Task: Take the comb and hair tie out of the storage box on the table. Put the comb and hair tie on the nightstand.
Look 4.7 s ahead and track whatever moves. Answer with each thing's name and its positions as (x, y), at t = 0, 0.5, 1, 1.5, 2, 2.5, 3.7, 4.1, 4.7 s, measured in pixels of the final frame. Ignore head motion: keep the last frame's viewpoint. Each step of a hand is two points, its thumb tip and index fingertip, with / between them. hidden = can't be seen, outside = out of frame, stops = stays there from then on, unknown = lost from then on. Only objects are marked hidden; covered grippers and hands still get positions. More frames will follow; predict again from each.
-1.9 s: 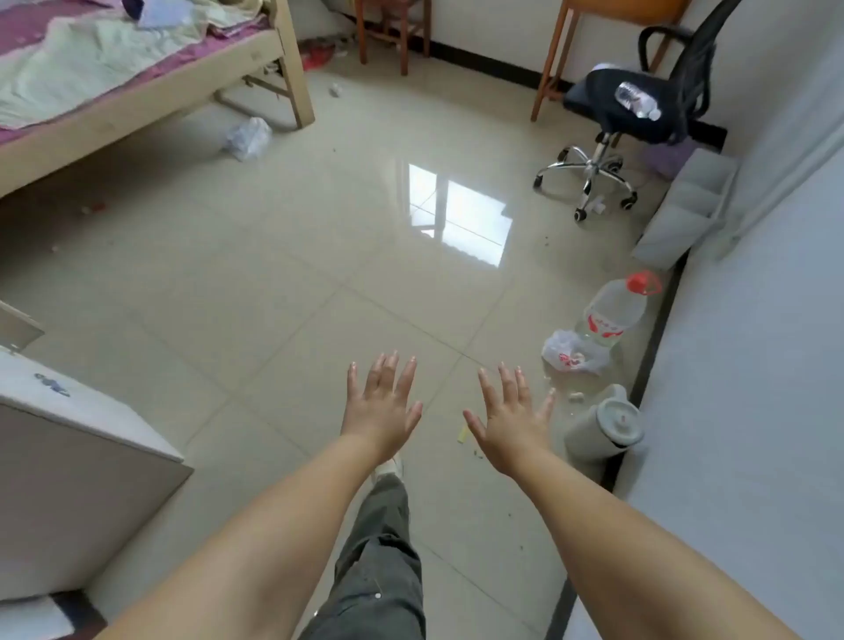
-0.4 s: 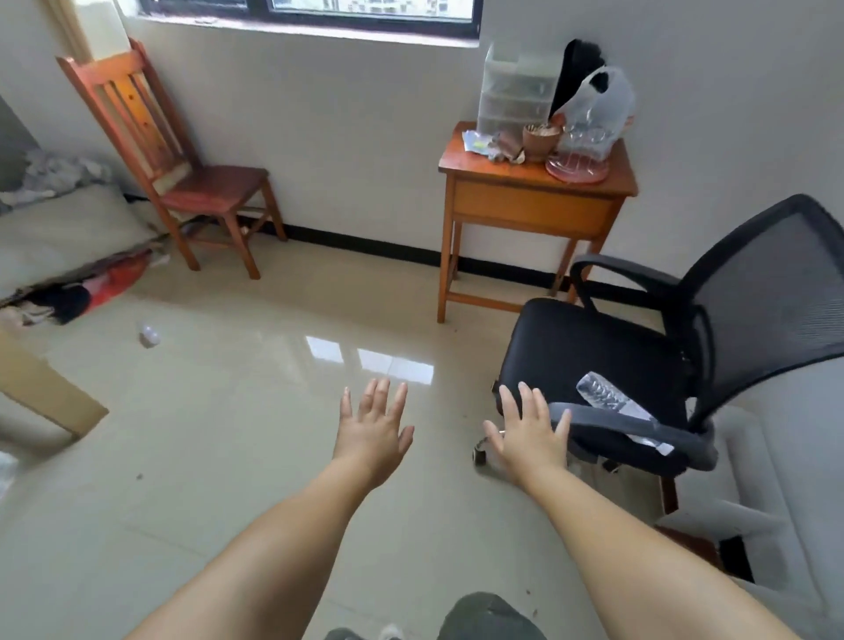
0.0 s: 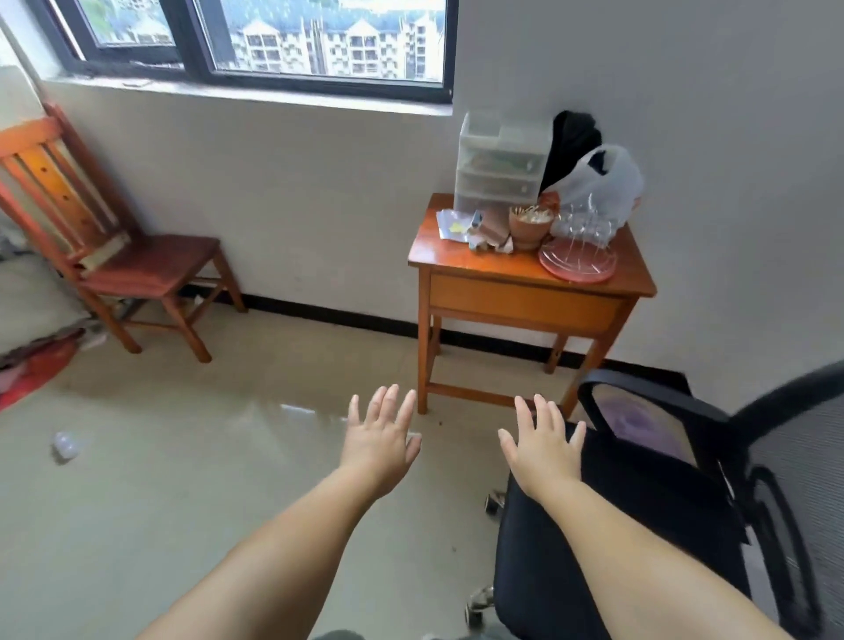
teal combs: hidden hidden hidden (483, 125) (483, 125) (487, 158) (364, 172) (139, 344) outside
beige and yellow hair ties: hidden hidden hidden (471, 168) (472, 176) (473, 183) (329, 205) (95, 423) hidden
translucent plastic storage box drawer: (501, 162) (501, 162) (501, 160) (498, 171) (496, 181) stops
left hand: (416, 428)/(407, 385) (437, 222)/(436, 199) (466, 142)/(468, 142) (463, 143)/(471, 140) (473, 171)/(474, 168) (467, 171)/(470, 172) (315, 200)/(317, 200) (66, 435)/(69, 440) unknown
right hand: (504, 427)/(520, 395) (483, 242)/(495, 232) (495, 168)/(491, 164) (492, 189)/(490, 179) (492, 175)/(484, 179) (498, 186)/(506, 181) (371, 188)/(375, 192) (161, 354)/(170, 348) outside

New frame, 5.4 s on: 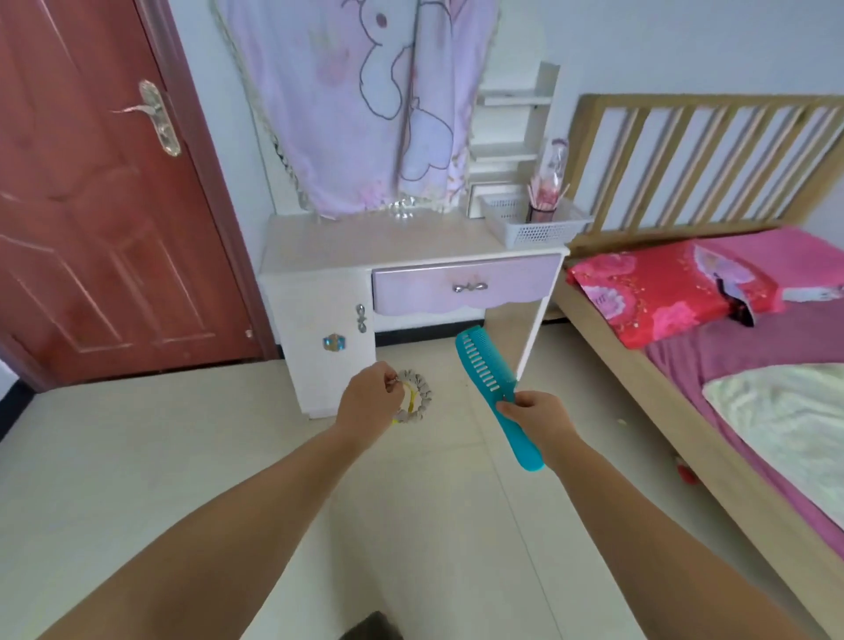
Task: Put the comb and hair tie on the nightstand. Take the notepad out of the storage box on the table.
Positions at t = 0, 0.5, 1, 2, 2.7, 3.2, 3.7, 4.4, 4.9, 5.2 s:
teal combs: (498, 393) (477, 258) (463, 233) stops
beige and yellow hair ties: (411, 396) (438, 258) (445, 239) (435, 239) stops
left hand: (391, 382)/(392, 386) (426, 250)/(428, 253) (439, 235)/(438, 237) (415, 245)/(416, 241) (555, 389)/(583, 387) outside unknown
right hand: (498, 402)/(497, 409) (480, 262)/(478, 268) (467, 241)/(465, 242) (476, 245)/(483, 245) (555, 449)/(590, 463) unknown

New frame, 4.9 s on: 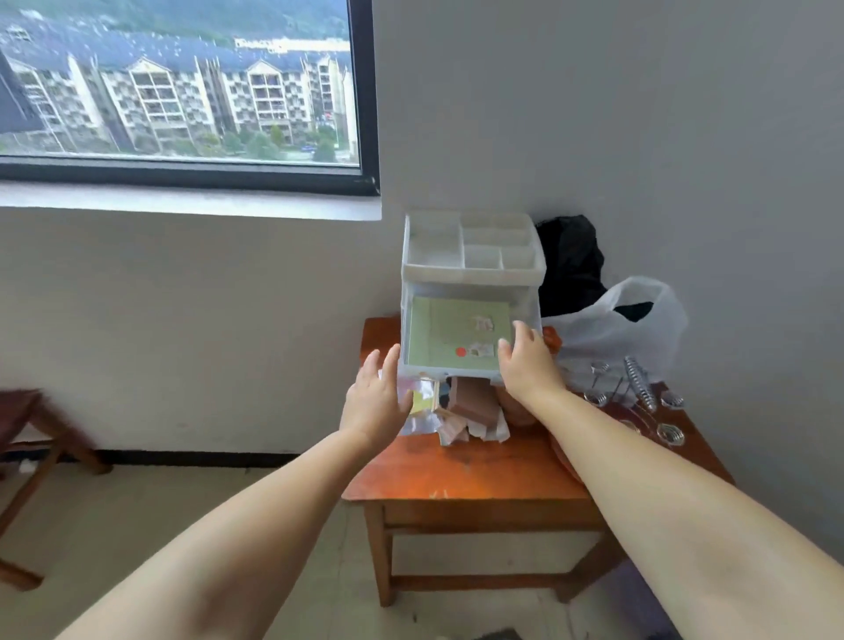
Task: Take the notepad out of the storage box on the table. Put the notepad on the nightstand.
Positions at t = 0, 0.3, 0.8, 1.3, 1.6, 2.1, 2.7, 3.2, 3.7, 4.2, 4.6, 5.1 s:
green cartoon notepad: (459, 333) (456, 335) (515, 311) (481, 314) (477, 294) (327, 311) outside hidden hidden hidden hidden hidden
translucent plastic storage box drawer: (468, 337) (468, 337) (431, 307) (425, 252) (446, 230) (446, 230) hidden hidden hidden hidden hidden hidden
left hand: (410, 385)/(394, 343) (414, 364)/(398, 327) (417, 348)/(397, 345) (413, 289)/(397, 296) (410, 319)/(408, 332) (298, 343)/(313, 330) outside unknown
right hand: (504, 338)/(514, 325) (493, 322)/(508, 329) (557, 294)/(533, 292) (514, 290)/(498, 293) (512, 272)/(495, 275) (371, 306)/(354, 311) outside unknown

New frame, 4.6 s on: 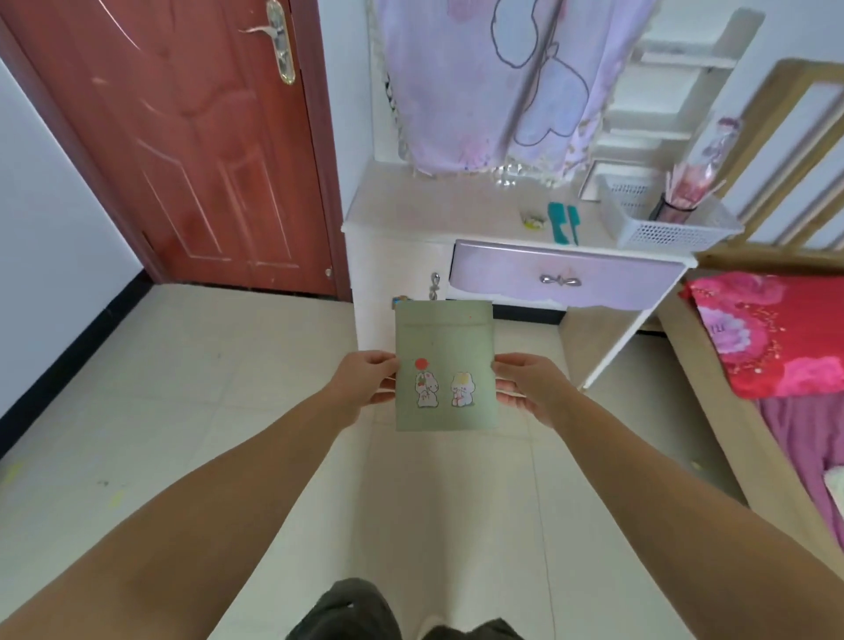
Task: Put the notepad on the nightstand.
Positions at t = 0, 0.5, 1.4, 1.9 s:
green cartoon notepad: (444, 366) (430, 229) (475, 216) (473, 221)
left hand: (399, 361)/(409, 365) (400, 224)/(404, 230) (460, 209)/(452, 210) (445, 209)/(443, 214)
right hand: (491, 368)/(488, 362) (461, 232)/(457, 231) (491, 214)/(500, 217) (492, 212)/(504, 215)

